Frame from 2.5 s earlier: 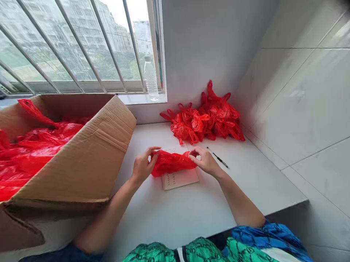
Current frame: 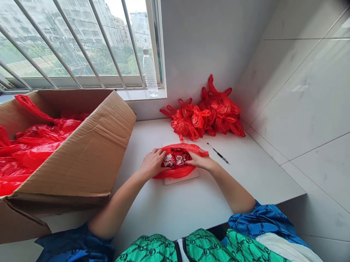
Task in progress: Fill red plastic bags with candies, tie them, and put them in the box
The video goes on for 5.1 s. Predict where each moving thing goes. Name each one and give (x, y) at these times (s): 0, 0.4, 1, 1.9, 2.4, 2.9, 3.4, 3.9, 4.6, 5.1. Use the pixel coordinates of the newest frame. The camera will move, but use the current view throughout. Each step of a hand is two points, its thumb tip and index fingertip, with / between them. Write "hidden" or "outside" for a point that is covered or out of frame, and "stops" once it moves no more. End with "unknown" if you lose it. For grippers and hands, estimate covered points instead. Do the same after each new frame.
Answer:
red plastic bag of candies: (177, 164) (178, 167) (177, 162) (178, 164) (178, 164) (178, 164) (177, 163) (176, 165) (174, 161) (173, 147)
red and white wrapped candies: (174, 159) (169, 154) (179, 158) (176, 160) (175, 159) (176, 160) (173, 158) (173, 162) (174, 160) (174, 158)
left hand: (169, 168)/(168, 155) (174, 161)/(170, 145) (164, 159)/(165, 159) (169, 164)/(165, 164) (174, 159)/(172, 163) (169, 159)/(169, 156) (168, 160)/(168, 157) (161, 158)/(160, 154) (146, 165)/(149, 160) (132, 113)/(124, 97)
right hand: (185, 162)/(179, 147) (175, 158)/(173, 156) (182, 158)/(179, 154) unknown

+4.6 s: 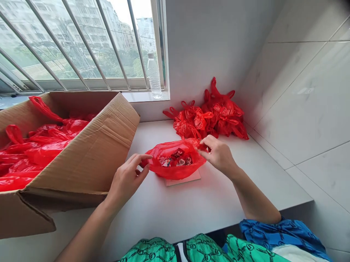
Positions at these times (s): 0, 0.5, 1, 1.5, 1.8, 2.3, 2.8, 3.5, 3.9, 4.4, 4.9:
red plastic bag of candies: (176, 162) (175, 147) (177, 159) (177, 160) (178, 160) (178, 160) (177, 160) (177, 163) stops
left hand: (148, 165)/(151, 160) (137, 113)/(129, 98) (173, 137)/(171, 122) (176, 139)/(179, 133) (178, 139)/(174, 144) (175, 140)/(175, 136) (173, 137)/(178, 132) (161, 153)/(159, 145) (177, 163)/(172, 151) (177, 164)/(173, 153) (175, 163)/(175, 158)
right hand: (197, 148)/(201, 148) (212, 112)/(208, 107) (173, 134)/(168, 131) (183, 128)/(182, 124) (176, 136)/(177, 128) (178, 139)/(177, 131) (180, 143)/(183, 144) (201, 165)/(201, 146) (176, 170)/(178, 148) (176, 171)/(177, 154) (176, 170)/(176, 154)

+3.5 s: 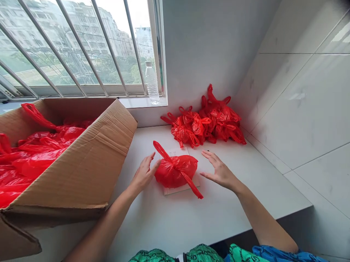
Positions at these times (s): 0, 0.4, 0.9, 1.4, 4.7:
left hand: (160, 160)/(157, 151) (176, 170)/(171, 157) (176, 171)/(172, 159) (174, 170)/(174, 165) (154, 189)/(156, 190)
right hand: (201, 172)/(200, 153) (175, 177)/(176, 154) (175, 178)/(176, 160) (175, 178)/(175, 160) (190, 136)/(190, 133)

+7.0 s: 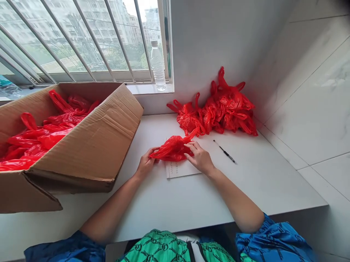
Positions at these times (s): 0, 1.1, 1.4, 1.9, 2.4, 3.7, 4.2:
red plastic bag of candies: (174, 148) (179, 154) (177, 156) stops
left hand: (158, 153)/(161, 150) (177, 164)/(180, 151) (176, 161)/(179, 155) (177, 161)/(179, 146) stops
right hand: (186, 153)/(185, 146) (183, 161)/(185, 158) (179, 154)/(179, 146) (178, 159)/(177, 146) (178, 159)/(178, 146) unknown

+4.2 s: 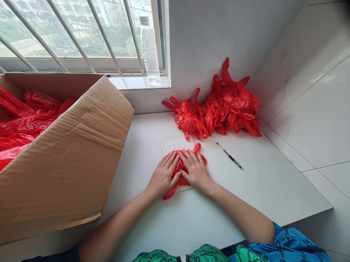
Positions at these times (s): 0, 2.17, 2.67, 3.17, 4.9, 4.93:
red plastic bag of candies: (181, 168) (180, 171) (163, 205) hidden hidden hidden
left hand: (179, 173)/(181, 156) (183, 158)/(187, 161) (167, 209)/(167, 205) unknown
right hand: (181, 170)/(179, 154) (197, 158)/(192, 156) (195, 165)/(194, 164) (189, 170)/(187, 170) (185, 169)/(183, 170) (185, 169)/(182, 170)

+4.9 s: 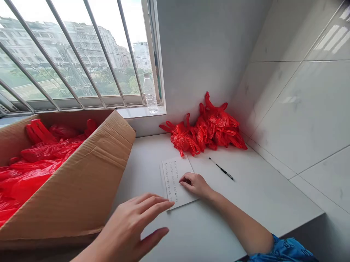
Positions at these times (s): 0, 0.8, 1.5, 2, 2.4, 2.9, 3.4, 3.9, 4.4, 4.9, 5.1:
red plastic bag of candies: (182, 138) (179, 138) (172, 179) (179, 177) (180, 175) (176, 175) (179, 172) (184, 179) (181, 183) stops
left hand: (159, 225)/(165, 204) (161, 182)/(164, 180) (149, 170)/(151, 165) (167, 171)/(170, 169) (173, 174)/(178, 164) (164, 165)/(164, 161) (159, 166)/(156, 153) (167, 194)/(169, 199) (175, 187)/(172, 192) (178, 190)/(165, 201) (170, 182)/(162, 188)
right hand: (182, 183)/(179, 185) (183, 143)/(187, 137) (189, 168)/(186, 165) (194, 169)/(192, 171) (189, 172)/(186, 163) (199, 161)/(198, 157) (210, 158)/(211, 148) (190, 174)/(187, 173) (184, 183)/(196, 185) (182, 183)/(189, 184) (190, 188)/(190, 173)

